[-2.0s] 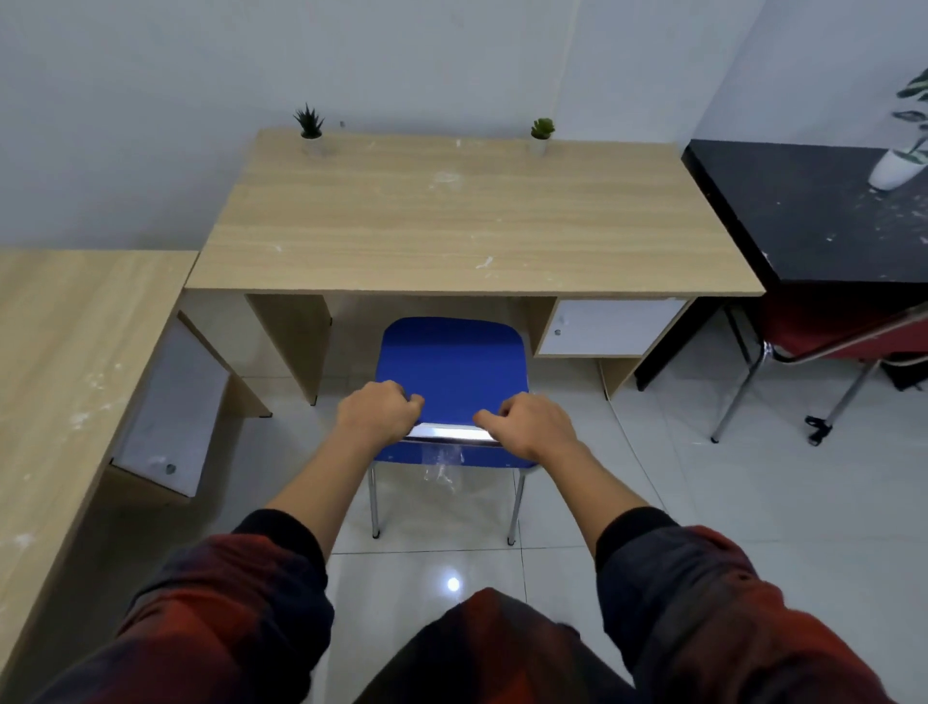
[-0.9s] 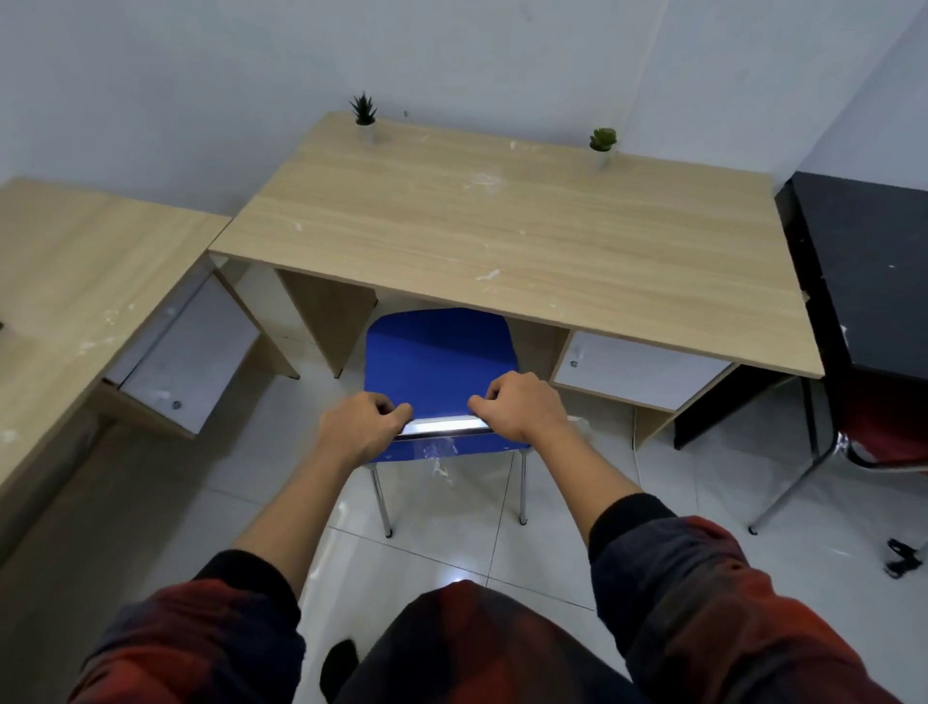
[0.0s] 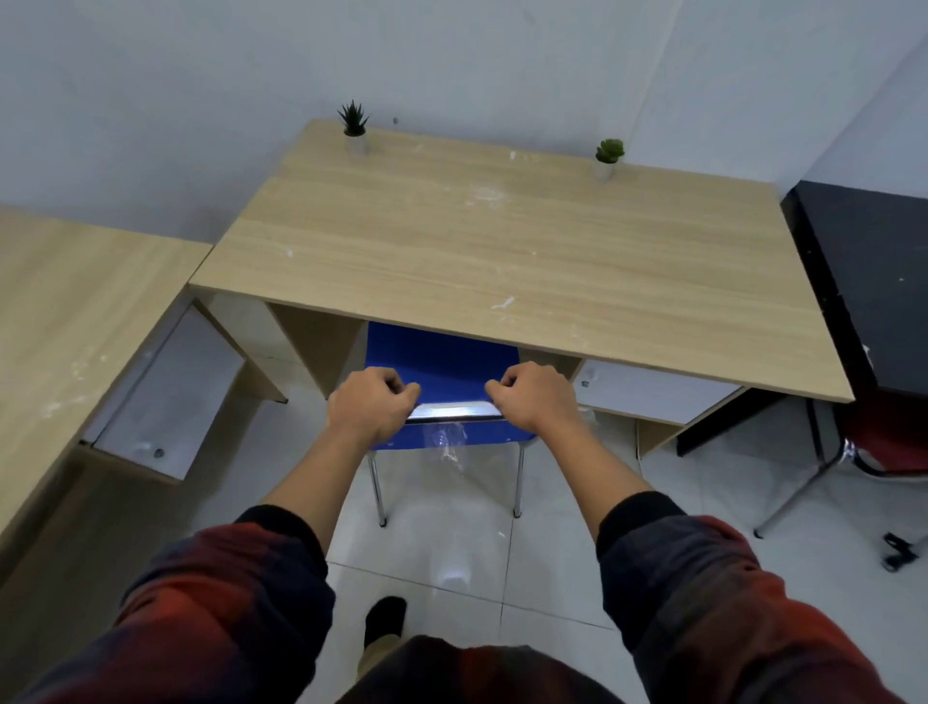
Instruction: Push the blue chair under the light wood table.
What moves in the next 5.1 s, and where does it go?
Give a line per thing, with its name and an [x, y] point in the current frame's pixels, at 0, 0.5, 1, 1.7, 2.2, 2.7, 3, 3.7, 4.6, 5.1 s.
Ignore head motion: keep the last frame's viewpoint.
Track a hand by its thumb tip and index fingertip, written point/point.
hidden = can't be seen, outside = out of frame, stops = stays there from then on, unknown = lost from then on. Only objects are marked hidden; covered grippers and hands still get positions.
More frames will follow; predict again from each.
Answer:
blue chair with chrome frame: [448, 396] [440, 393] [432, 385] [442, 394] [448, 395] [448, 388] [451, 388] [441, 380] [436, 369] [424, 365]
left hand: [412, 389]/[401, 409] [389, 376]/[379, 393] [377, 362]/[363, 385] [383, 371]/[368, 392] [375, 348]/[372, 362] [378, 319]/[371, 336] [391, 317]/[384, 334] [375, 297]/[378, 305] [420, 346]/[399, 322] [441, 393]/[408, 356]
right hand: [492, 386]/[504, 407] [462, 378]/[491, 401] [442, 370]/[459, 394] [466, 374]/[473, 402] [459, 361]/[464, 386] [450, 338]/[459, 366] [460, 332]/[475, 355] [452, 314]/[459, 337] [466, 344]/[484, 327] [466, 364]/[472, 348]

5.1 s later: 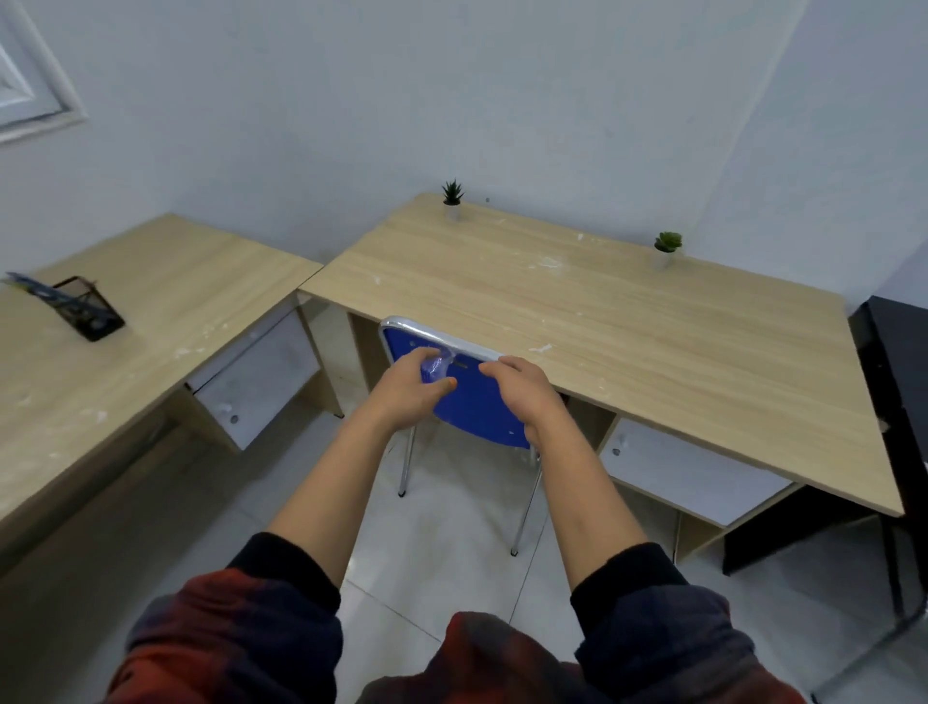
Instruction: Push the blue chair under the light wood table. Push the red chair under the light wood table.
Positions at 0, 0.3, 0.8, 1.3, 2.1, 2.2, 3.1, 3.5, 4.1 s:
blue chair with chrome frame: [464, 399] [480, 386] stops
left hand: [454, 379]/[437, 350] [416, 458]/[388, 411] outside/[364, 638] outside unknown
right hand: [480, 362]/[492, 358] [436, 435]/[457, 409] [478, 667]/[487, 591] outside unknown

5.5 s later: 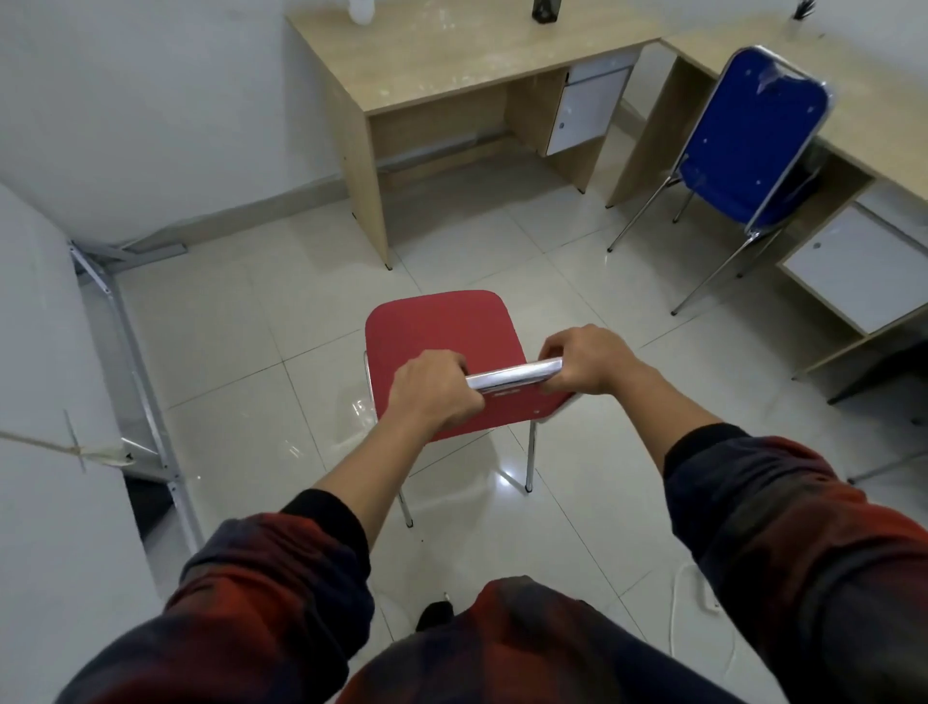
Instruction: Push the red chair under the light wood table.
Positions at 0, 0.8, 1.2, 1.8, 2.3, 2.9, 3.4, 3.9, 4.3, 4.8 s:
red chair with chrome frame: [461, 372] [448, 338] [462, 331] [461, 301] [483, 290] [505, 270] [521, 256] [519, 238] [520, 229] [550, 227]
left hand: [466, 400]/[469, 385] [407, 350]/[412, 340] [450, 349]/[453, 338] [469, 307]/[438, 302] [507, 267]/[476, 297] [501, 245]/[474, 270] [535, 235]/[505, 266] [504, 209]/[481, 233] [502, 193]/[478, 218] [557, 196]/[530, 226]
right hand: [540, 386]/[540, 367] [473, 359]/[487, 342] [519, 351]/[524, 334] [492, 316]/[506, 304] [542, 299]/[547, 290] [530, 244]/[541, 268] [581, 236]/[583, 252] [553, 207]/[560, 230] [549, 193]/[554, 214] [604, 193]/[605, 204]

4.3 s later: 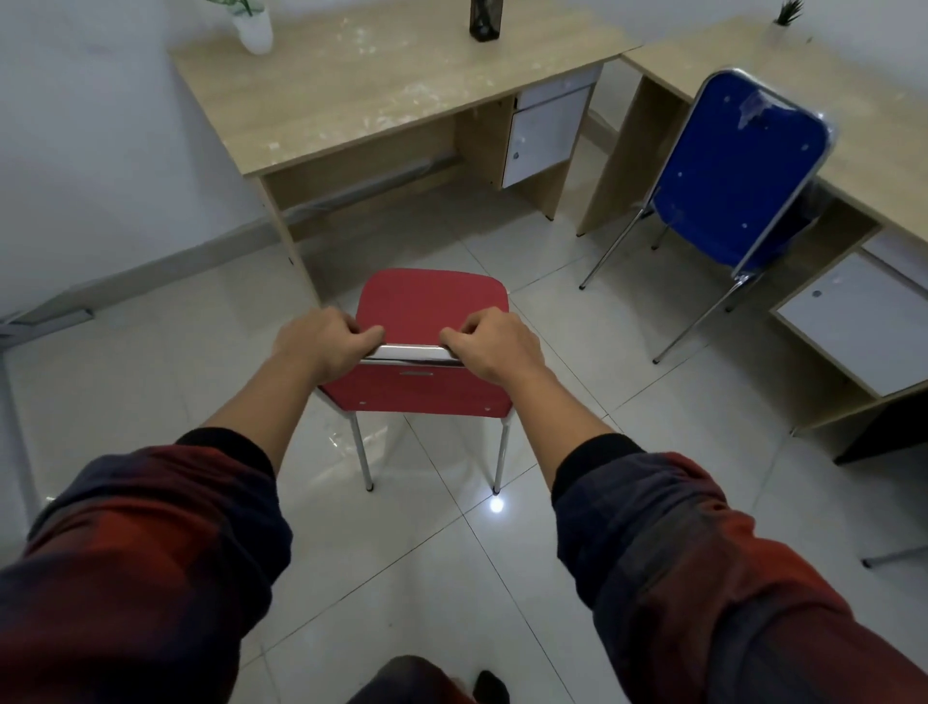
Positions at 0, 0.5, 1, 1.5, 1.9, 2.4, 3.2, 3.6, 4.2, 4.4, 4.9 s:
red chair with chrome frame: [423, 354] [467, 348] [438, 312] [457, 290] [450, 247] [454, 223] [481, 183] [478, 168] [508, 147] [506, 144] [476, 131]
left hand: [380, 328]/[357, 352] [458, 330]/[430, 363] [394, 284]/[369, 310] [440, 256]/[410, 286] [414, 208]/[393, 237] [413, 189]/[393, 218] [456, 172]/[442, 204] [444, 159]/[432, 184] [479, 140]/[473, 174] [471, 142]/[473, 167] [429, 122]/[428, 146]
right hand: [445, 327]/[459, 350] [529, 319]/[531, 334] [464, 277]/[471, 300] [512, 242]/[514, 265] [488, 196]/[493, 221] [479, 180]/[488, 206] [507, 166]/[513, 183] [501, 149]/[514, 172] [526, 124]/[533, 137] [521, 121]/[529, 136] [484, 101]/[495, 122]

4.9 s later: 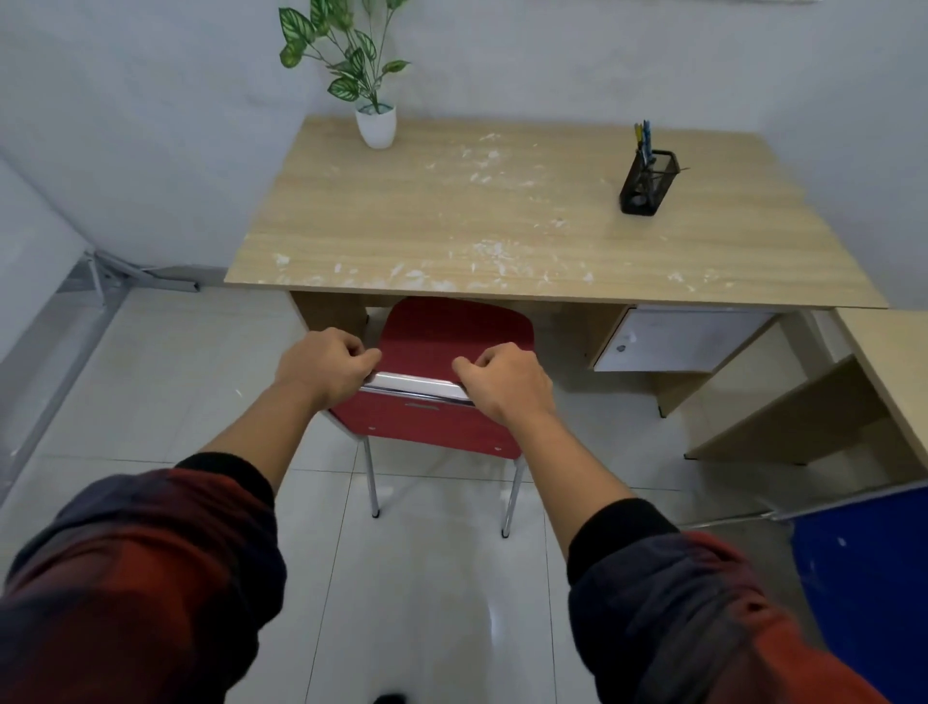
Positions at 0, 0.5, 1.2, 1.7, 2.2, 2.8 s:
red chair with chrome frame: [435, 389] [440, 349] [448, 333] [460, 323] [461, 317] [477, 313]
left hand: [373, 351]/[356, 379] [404, 319]/[386, 340] [420, 308]/[407, 324] [426, 301]/[414, 318] [421, 285]/[412, 303] [440, 275]/[428, 294]
right hand: [459, 359]/[472, 388] [483, 318]/[489, 345] [496, 314]/[501, 334] [506, 302]/[506, 318] [503, 289]/[508, 310] [518, 276]/[523, 297]

